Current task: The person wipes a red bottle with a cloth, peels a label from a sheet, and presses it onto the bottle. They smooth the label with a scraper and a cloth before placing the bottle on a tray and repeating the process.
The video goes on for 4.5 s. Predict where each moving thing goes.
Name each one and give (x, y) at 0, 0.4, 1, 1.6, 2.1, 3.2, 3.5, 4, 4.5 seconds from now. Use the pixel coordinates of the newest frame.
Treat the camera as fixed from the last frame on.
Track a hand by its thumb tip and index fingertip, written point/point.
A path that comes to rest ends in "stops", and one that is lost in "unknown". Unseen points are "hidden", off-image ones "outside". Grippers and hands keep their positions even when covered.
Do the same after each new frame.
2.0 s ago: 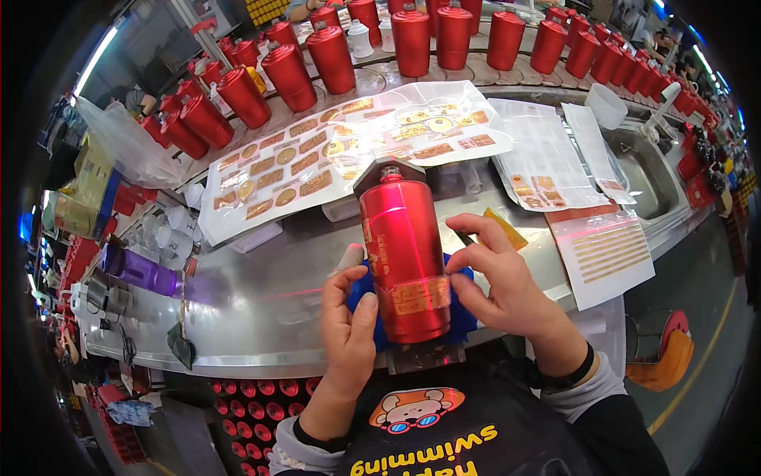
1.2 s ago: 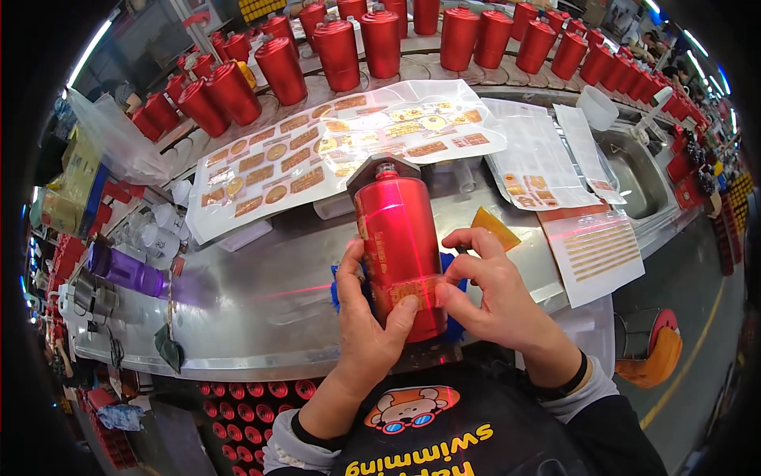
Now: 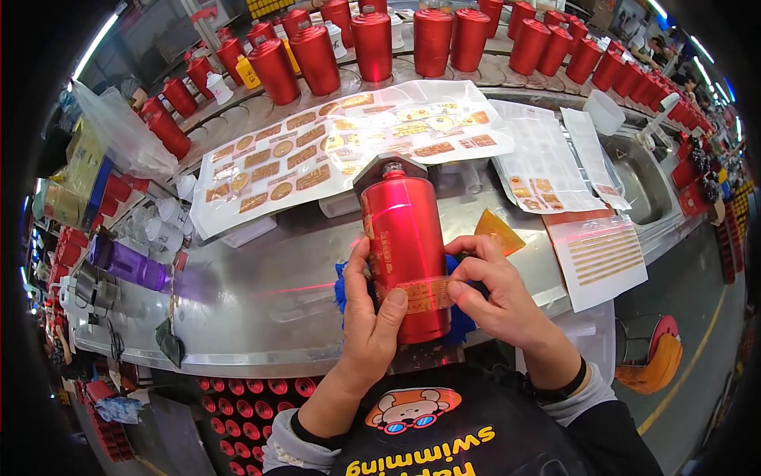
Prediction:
left hand: (400, 291)/(368, 240) (406, 290)/(368, 237) (400, 288)/(361, 239) (425, 331)/(386, 267) (414, 328)/(438, 294) (390, 331)/(397, 311) (397, 343)/(406, 326) (405, 335)/(409, 305) (414, 337)/(420, 292)
right hand: (454, 290)/(456, 287) (452, 290)/(454, 288) (458, 283)/(463, 240) (466, 278)/(464, 260) (458, 280)/(455, 261) (461, 271)/(462, 254) (458, 272)/(459, 260) stops

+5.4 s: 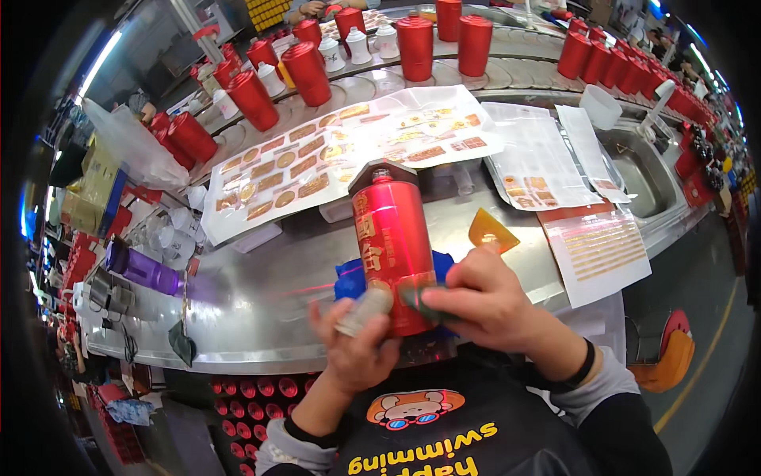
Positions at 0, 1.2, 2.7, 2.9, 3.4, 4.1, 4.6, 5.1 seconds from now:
rectangular gold label: (415, 287) hidden hidden hidden hidden hidden (430, 286) (431, 286)
dark green scraper: (424, 301) (462, 277) (415, 244) (389, 241) (438, 320) (465, 280) (449, 318) (455, 333)
left hand: (407, 339)/(400, 318) (416, 334)/(413, 271) (413, 343)/(390, 289) (407, 325)/(353, 267) (413, 329)/(357, 275) (385, 337)/(361, 298) (409, 335)/(360, 275) (393, 334)/(358, 272)
right hand: (442, 304)/(442, 284) (459, 269)/(459, 263) (418, 237)/(420, 216) (389, 239)/(391, 216) (449, 333)/(436, 317) (458, 294)/(461, 274) (465, 335)/(455, 317) (463, 343)/(459, 325)

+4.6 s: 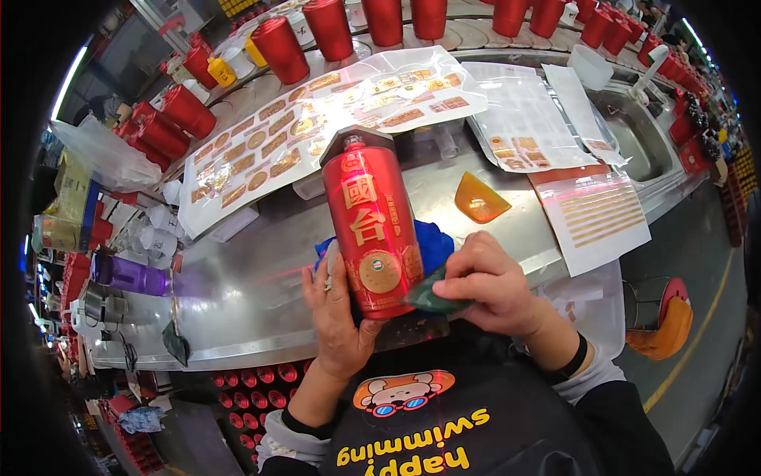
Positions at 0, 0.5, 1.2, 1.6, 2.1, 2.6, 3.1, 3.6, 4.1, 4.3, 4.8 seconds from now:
dark green scraper: (435, 295) (442, 310) (438, 285) (442, 284) (443, 284) (445, 283) (455, 275) (455, 269) (424, 297) (409, 309) (370, 340)
left hand: (394, 315)/(336, 255) (375, 317)/(333, 253) (349, 289)/(341, 242) (364, 294)/(345, 242) (372, 300)/(345, 241) (371, 295)/(347, 241) (384, 330)/(356, 279) (382, 279)/(384, 225) (396, 307)/(344, 248) (405, 306)/(345, 245) (407, 308)/(349, 243)
right hand: (454, 311)/(441, 294) (453, 320)/(446, 303) (435, 279)/(436, 270) (439, 277)/(440, 269) (440, 277)/(438, 267) (441, 274)/(438, 265) (452, 277)/(454, 257) (449, 271)/(452, 251) (408, 282)/(395, 269) (410, 316)/(400, 298) (403, 338)/(392, 329)

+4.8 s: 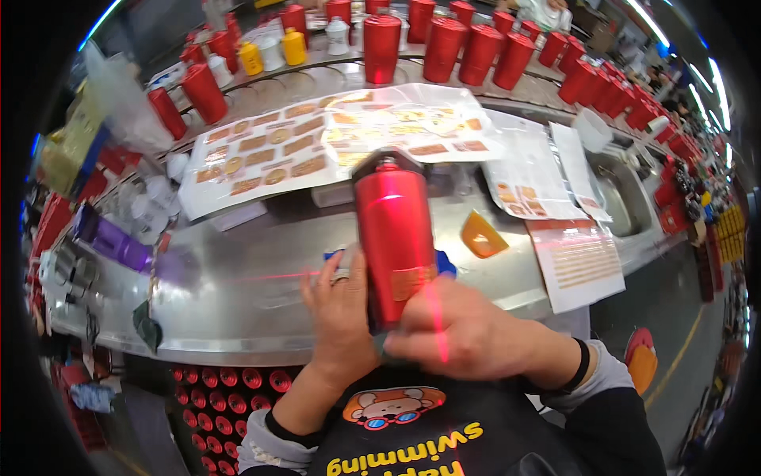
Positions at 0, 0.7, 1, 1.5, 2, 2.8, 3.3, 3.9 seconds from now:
red bottle with gold lettering: (396, 244) (369, 244) (371, 240) (392, 245) stops
dark green scraper: (386, 347) hidden hidden hidden hidden (468, 278) hidden hidden
thin gold label strip: hidden (568, 285) (563, 284) (501, 305) (416, 321) stops
left hand: (405, 326)/(364, 255) (372, 319)/(336, 266) (372, 318)/(335, 265) (407, 324)/(354, 263) (414, 329)/(364, 267) (393, 314)/(357, 271) (399, 315)/(359, 265) (407, 329)/(360, 270)
right hand: (417, 348)/(411, 337) (579, 294)/(575, 280) (575, 290)/(576, 280) (523, 313)/(527, 307) (450, 321)/(456, 313) stops

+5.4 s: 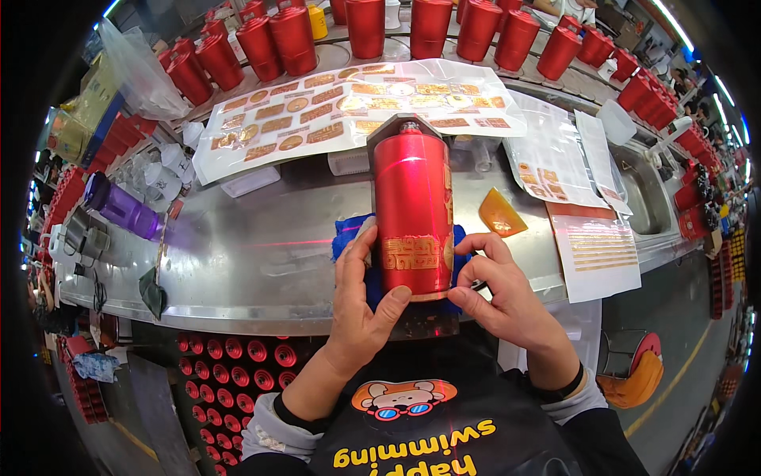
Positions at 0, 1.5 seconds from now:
thin gold label strip: (428, 296) (444, 295)
left hand: (408, 287)/(372, 229) (418, 322)/(438, 324)

